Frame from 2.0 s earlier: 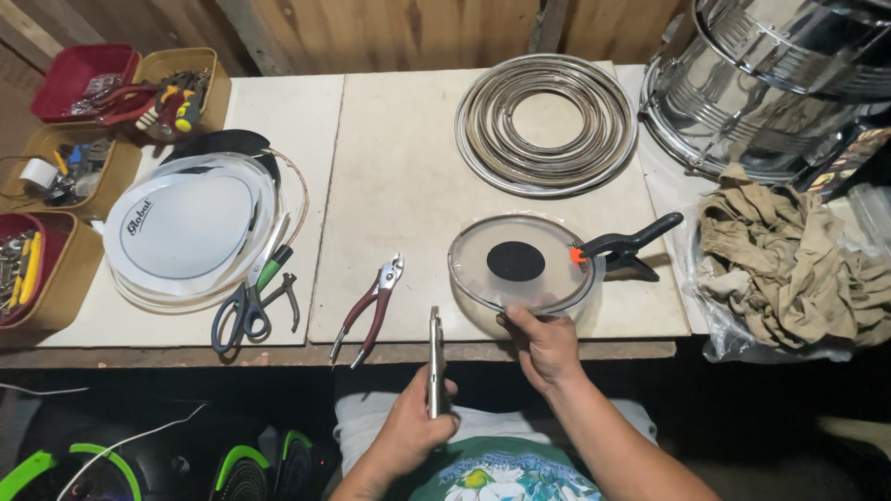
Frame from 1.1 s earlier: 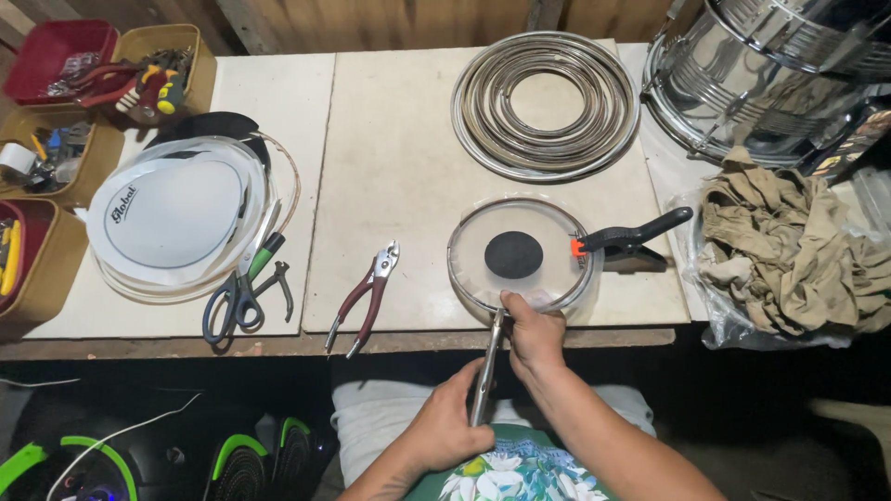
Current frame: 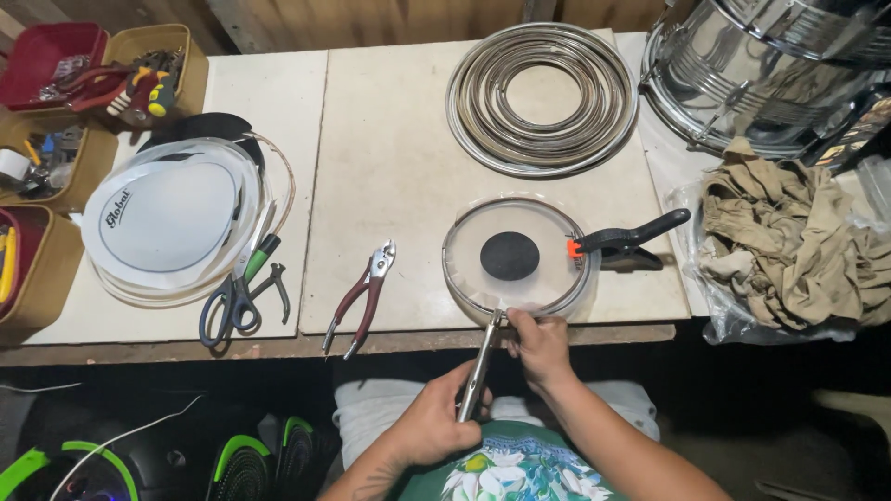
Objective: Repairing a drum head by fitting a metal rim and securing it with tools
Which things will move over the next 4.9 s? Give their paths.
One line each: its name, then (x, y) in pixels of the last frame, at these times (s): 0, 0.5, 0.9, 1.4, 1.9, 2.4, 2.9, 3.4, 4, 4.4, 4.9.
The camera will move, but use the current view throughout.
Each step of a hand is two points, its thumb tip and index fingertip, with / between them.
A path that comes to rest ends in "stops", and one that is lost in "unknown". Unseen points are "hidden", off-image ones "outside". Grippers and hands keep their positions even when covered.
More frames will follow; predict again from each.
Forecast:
left hand: (471, 430)/(489, 394) (480, 436)/(497, 391) (482, 435)/(501, 393) (490, 434)/(503, 397) (489, 431)/(506, 386) (492, 430)/(505, 367) (495, 436)/(503, 400) (495, 433)/(501, 406) (483, 428)/(491, 405) (473, 429)/(485, 401) (476, 430)/(491, 402)

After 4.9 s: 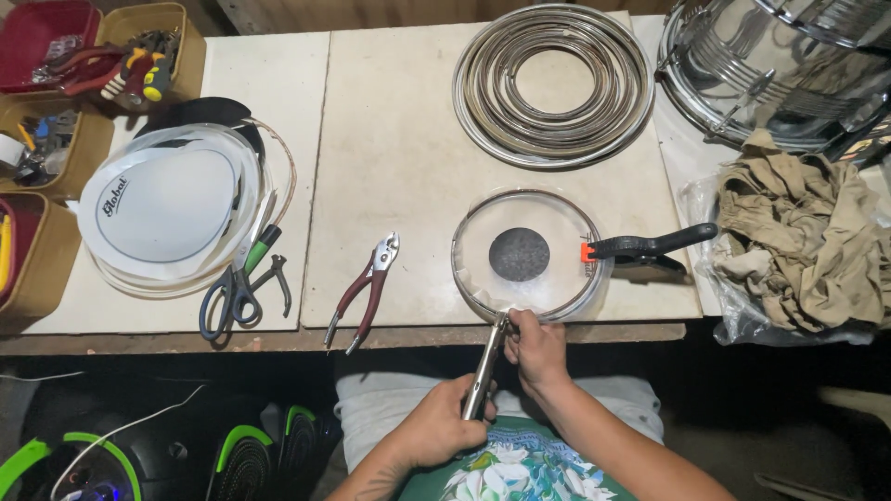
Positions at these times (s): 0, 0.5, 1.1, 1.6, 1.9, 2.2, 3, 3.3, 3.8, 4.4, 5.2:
clear drum head with black dot, metal rim and attached spring clamp: (523, 255) (524, 255) (525, 256) (527, 219) (542, 225) (546, 228) (554, 233) (558, 232) (535, 252) (524, 255) (522, 254)
silver locking pliers: (484, 367) (484, 367) (487, 367) (478, 378) (479, 391) (480, 396) (486, 398) (491, 396) (489, 380) (487, 370) (484, 365)
left hand: (480, 429)/(496, 400) (479, 431)/(489, 411) (490, 425)/(491, 412) (473, 436)/(480, 404) (473, 439)/(484, 384) (475, 448)/(488, 384) (479, 459)/(488, 414) (479, 462)/(487, 418) (478, 449)/(493, 424) (482, 432)/(492, 401) (480, 429)/(489, 410)
right hand: (513, 308)/(515, 328) (512, 311)/(517, 333) (514, 311)/(518, 337) (543, 340)/(530, 332) (543, 360)/(556, 317) (521, 356)/(530, 331) (522, 336)/(523, 357) (536, 326)/(529, 325) (529, 309)/(518, 317) (514, 303)/(516, 325) (513, 304)/(515, 327)

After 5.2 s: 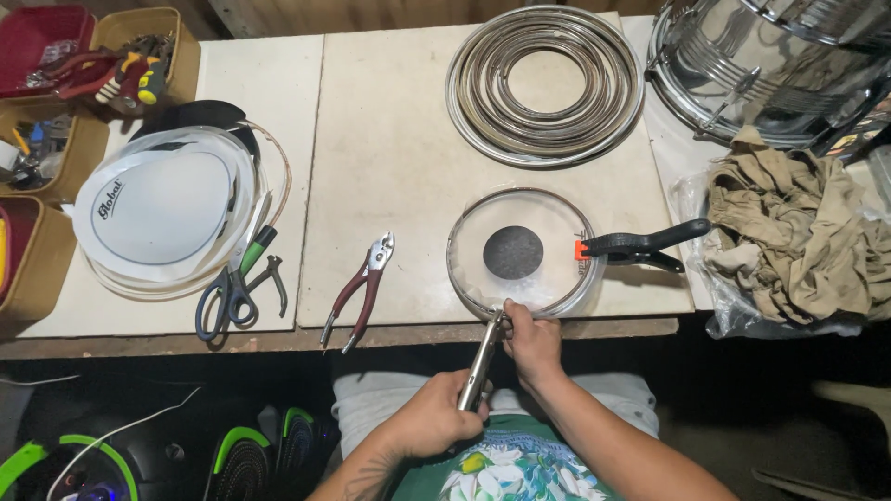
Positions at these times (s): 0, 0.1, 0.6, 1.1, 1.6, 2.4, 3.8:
clear drum head with black dot, metal rim and attached spring clamp: (517, 252) (516, 252) (517, 253) (541, 222) (559, 235) (548, 268) (465, 234)
silver locking pliers: (480, 362) (480, 362) (482, 362) (483, 379) (489, 387) (478, 396) (457, 358)
left hand: (476, 425)/(486, 406) (476, 423)/(485, 408) (485, 415)/(487, 406) (474, 429)/(485, 370) (481, 429)/(488, 377) (479, 430)/(483, 382) (476, 367)/(463, 382)
right hand: (508, 302)/(511, 324) (508, 302)/(511, 323) (509, 301)/(514, 326) (538, 338)/(538, 314) (535, 354)/(545, 326) (519, 372)/(519, 362) (477, 406)/(457, 386)

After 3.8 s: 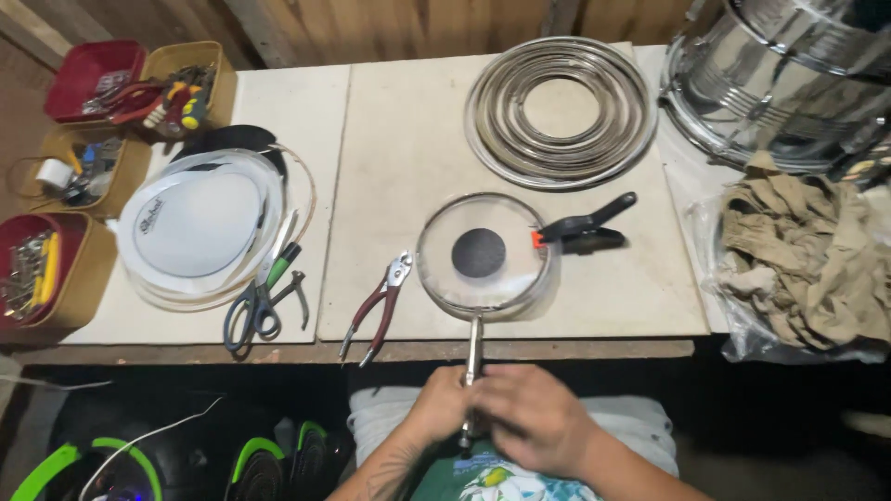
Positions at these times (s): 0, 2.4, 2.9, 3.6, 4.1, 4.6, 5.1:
clear drum head with black dot, metal rim and attached spring clamp: (482, 252) (522, 264) (511, 286) (494, 295) (492, 294) (489, 296) (484, 301)
silver locking pliers: (472, 373) (537, 394) (521, 400) (500, 393) (491, 394) (488, 395) (482, 397)
red-handled slip-joint pliers: (381, 299) (455, 359) (444, 372) (433, 372) (434, 374) (429, 371) (440, 380)
left hand: (491, 383)/(477, 398) (442, 401)/(473, 365) (429, 409)/(439, 401) (432, 406)/(429, 399) (438, 410)/(444, 404) (427, 416)/(433, 413) (440, 417)/(459, 401)
right hand: (492, 420)/(473, 400) (531, 466)/(542, 492) (509, 487)/(495, 491) (464, 477)/(497, 490) (463, 491)/(481, 493) (453, 491)/(469, 497) (444, 496)/(462, 500)

